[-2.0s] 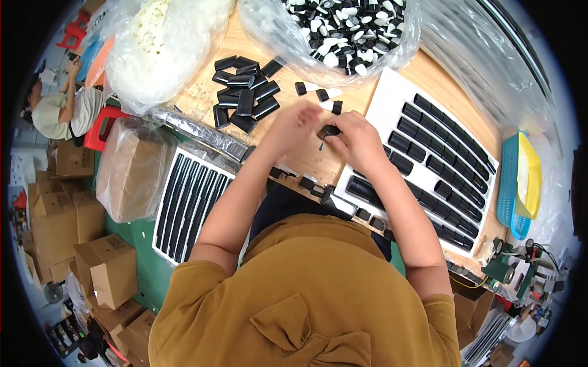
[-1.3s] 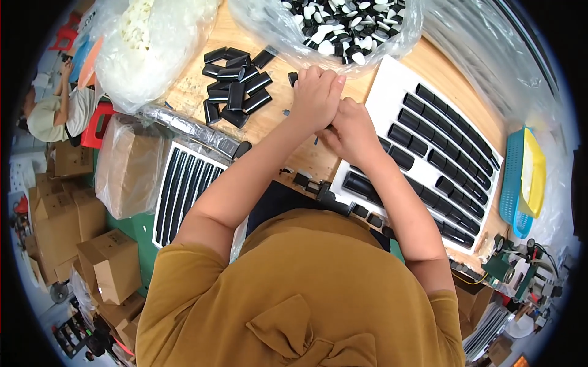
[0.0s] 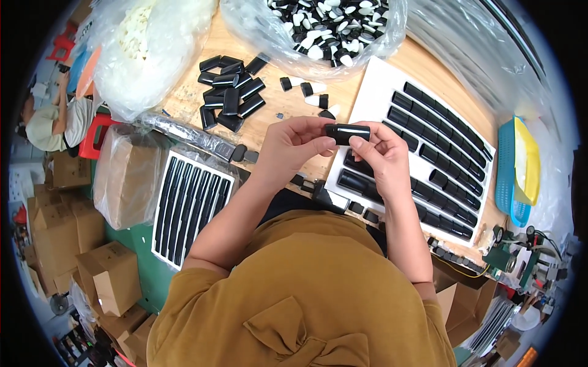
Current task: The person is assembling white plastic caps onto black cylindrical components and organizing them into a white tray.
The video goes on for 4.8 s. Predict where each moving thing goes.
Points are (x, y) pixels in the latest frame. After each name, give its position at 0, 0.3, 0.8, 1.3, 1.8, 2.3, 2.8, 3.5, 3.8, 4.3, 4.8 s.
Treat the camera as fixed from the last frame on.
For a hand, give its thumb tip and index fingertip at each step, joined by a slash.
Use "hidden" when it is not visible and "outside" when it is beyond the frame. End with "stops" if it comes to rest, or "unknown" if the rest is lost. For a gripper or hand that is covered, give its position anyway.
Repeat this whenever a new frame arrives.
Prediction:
glossy black tube: (351, 134) (358, 141) (345, 140) (314, 142) (362, 139) (412, 139) (415, 166) stops
glossy black tube: (439, 179) (439, 179) (439, 179) (439, 179) (439, 179) hidden hidden hidden hidden (440, 181) (446, 164)
white cap with black base: (290, 83) (290, 83) (290, 83) (290, 83) (290, 83) (298, 93) (305, 102) (313, 119) (313, 119) (312, 119) (309, 130)
left hand: (330, 140)/(333, 122) (331, 149)/(334, 130) (326, 148)/(330, 130) (312, 99)/(315, 94) (349, 102)/(341, 86) (290, 87)/(291, 77) (300, 101)/(302, 97) (304, 119)/(307, 114) (306, 121)/(308, 114) (306, 124)/(308, 114) (300, 136)/(304, 124)
right hand: (353, 139)/(351, 130) (358, 146)/(356, 133) (349, 147)/(348, 131) (319, 149)/(318, 138) (312, 150)/(312, 132) (409, 142)/(419, 134) (421, 168)/(429, 171) (420, 167)/(422, 161) (414, 170)/(421, 160) (439, 185)/(445, 174) (447, 164)/(452, 156)

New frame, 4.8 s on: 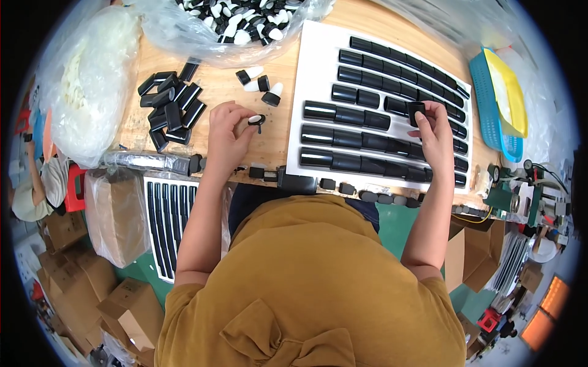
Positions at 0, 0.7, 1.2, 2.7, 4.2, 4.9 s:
glossy black tube: (378, 120) (378, 120) (378, 120) hidden (385, 114) (360, 118)
glossy black tube: (416, 113) (258, 115) (262, 116) (344, 90) hidden hidden
left hand: (251, 127)/(251, 114) (259, 127)/(255, 112) (259, 130)/(256, 113) (246, 81)/(245, 65) (281, 105)/(286, 97) (350, 121)/(356, 94)
right hand: (418, 112)/(421, 102) (270, 122)/(264, 109) (270, 123)/(262, 110) (341, 94)/(348, 75) (390, 123)/(400, 112) (361, 137)/(368, 109)

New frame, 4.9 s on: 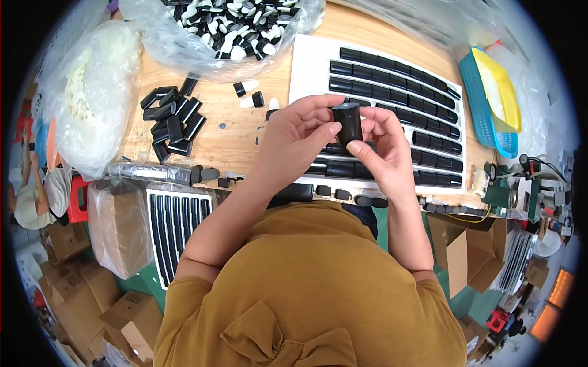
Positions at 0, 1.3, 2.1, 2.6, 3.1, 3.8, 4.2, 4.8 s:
glossy black tube: (348, 124) (419, 124) (417, 136) (401, 133) (390, 132) stops
glossy black tube: hidden (391, 131) (391, 131) (375, 129) (362, 127) stops
left hand: (338, 127)/(343, 101) (284, 118)/(277, 95) (236, 108)/(242, 100) (238, 117)/(239, 113) (239, 118)/(241, 115) (266, 106)/(248, 105) (275, 118)/(257, 120) (281, 127)/(280, 112)
right hand: (350, 141)/(355, 115) (405, 136)/(423, 105) (419, 139)/(424, 135) (405, 133)/(410, 128) (399, 133)/(405, 125) (421, 144)/(423, 129) (421, 145)/(424, 132) (412, 139)/(429, 134)

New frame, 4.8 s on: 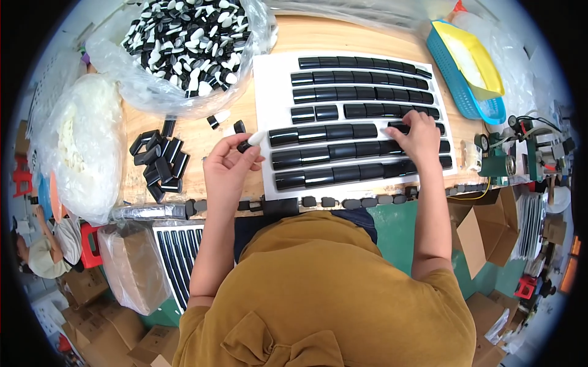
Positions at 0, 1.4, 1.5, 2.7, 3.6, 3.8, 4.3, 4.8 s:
glossy black tube: (399, 128) (296, 138) (295, 138) (305, 153) (396, 119) (390, 123) (390, 126) (388, 130)
white cap with black base: (235, 128) (235, 128) (235, 128) (235, 128) (235, 128) (242, 130) (248, 131) (269, 134)
left hand: (255, 150)/(251, 136) (294, 158)/(295, 141) (293, 158)/(294, 142) (305, 176)/(301, 154) (240, 129)/(234, 116) (248, 135)/(238, 124) (244, 131)/(238, 124) (251, 138)/(250, 128)
right hand: (391, 131)/(407, 122) (311, 142)/(315, 110) (309, 144)/(313, 111) (301, 171)/(309, 121) (378, 127)/(404, 107) (373, 130)/(401, 111) (391, 133)/(403, 123) (410, 132)/(415, 128)

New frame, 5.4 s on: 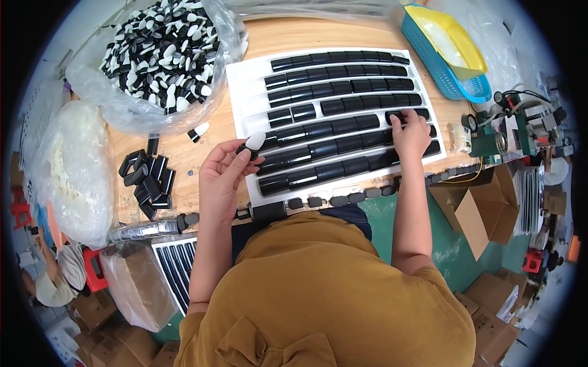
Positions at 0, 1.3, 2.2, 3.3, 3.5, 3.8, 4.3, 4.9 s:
glossy black tube: (394, 117) (296, 126) (281, 144) (288, 148) (290, 150) (296, 147) (294, 163) (398, 113)
white cap with black base: (252, 145) (280, 150) hidden hidden hidden hidden hidden hidden
left hand: (245, 152)/(246, 141) (274, 162)/(276, 145) (276, 161)/(271, 156) (276, 162)/(279, 164) (279, 163)/(281, 165) (297, 176)/(282, 148) (310, 210)/(290, 125) (197, 134)/(188, 128)
right hand: (392, 116)/(404, 112) (311, 123)/(313, 110) (285, 159)/(299, 123) (291, 164)/(297, 123) (293, 166)/(299, 126) (288, 171)/(298, 120) (284, 189)/(292, 133) (385, 115)/(409, 102)

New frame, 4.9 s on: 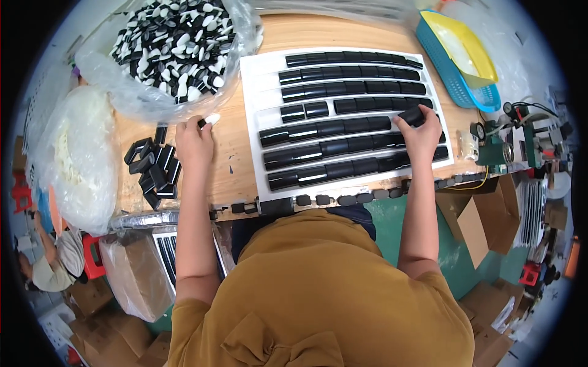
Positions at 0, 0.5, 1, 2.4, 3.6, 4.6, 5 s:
glossy black tube: (410, 117) (399, 122) stops
glossy black tube: (419, 120) (419, 120) (424, 120) (304, 125) (297, 141) (288, 140) (290, 165)
white cap with black base: (209, 120) (216, 124) (249, 132) (292, 149) hidden hidden hidden
left hand: (207, 125)/(199, 118) (215, 131)/(206, 126) (246, 139)/(245, 127) (298, 157)/(301, 141) (296, 162)/(291, 140) (292, 164)/(285, 144) (305, 201)/(293, 131)
right hand: (397, 118)/(421, 107) (426, 120)/(433, 120) (418, 120)/(429, 120) (322, 126)/(326, 104) (312, 139)/(318, 119) (295, 170)/(305, 108) (306, 204)/(301, 131)

